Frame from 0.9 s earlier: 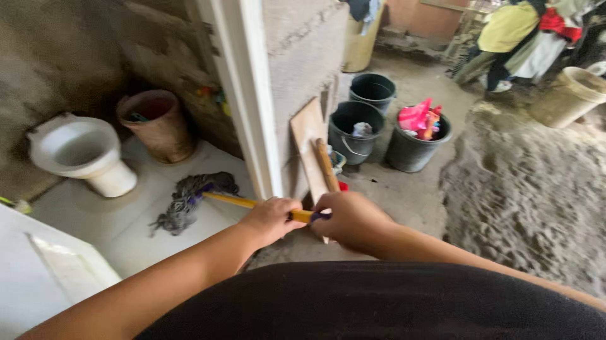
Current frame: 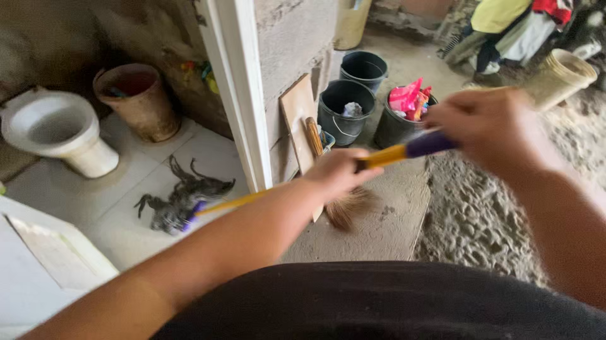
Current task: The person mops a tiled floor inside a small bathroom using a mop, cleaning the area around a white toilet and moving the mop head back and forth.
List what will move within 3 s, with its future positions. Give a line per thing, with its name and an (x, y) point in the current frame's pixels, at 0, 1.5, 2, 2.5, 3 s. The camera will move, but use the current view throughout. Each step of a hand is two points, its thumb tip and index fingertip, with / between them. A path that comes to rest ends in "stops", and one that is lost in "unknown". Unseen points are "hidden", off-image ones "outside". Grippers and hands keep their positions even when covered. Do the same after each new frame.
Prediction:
yellow-handled string mop: (251, 198) (141, 219) (119, 198) (36, 170) (14, 163)
left hand: (379, 175)/(370, 175) (214, 211)/(207, 213) (235, 179)/(223, 179) (118, 203)/(100, 187) (119, 267)/(123, 265)
right hand: (435, 116)/(432, 127) (221, 223)/(219, 221) (243, 168)/(245, 162) (103, 144)/(105, 145) (66, 152)/(77, 153)

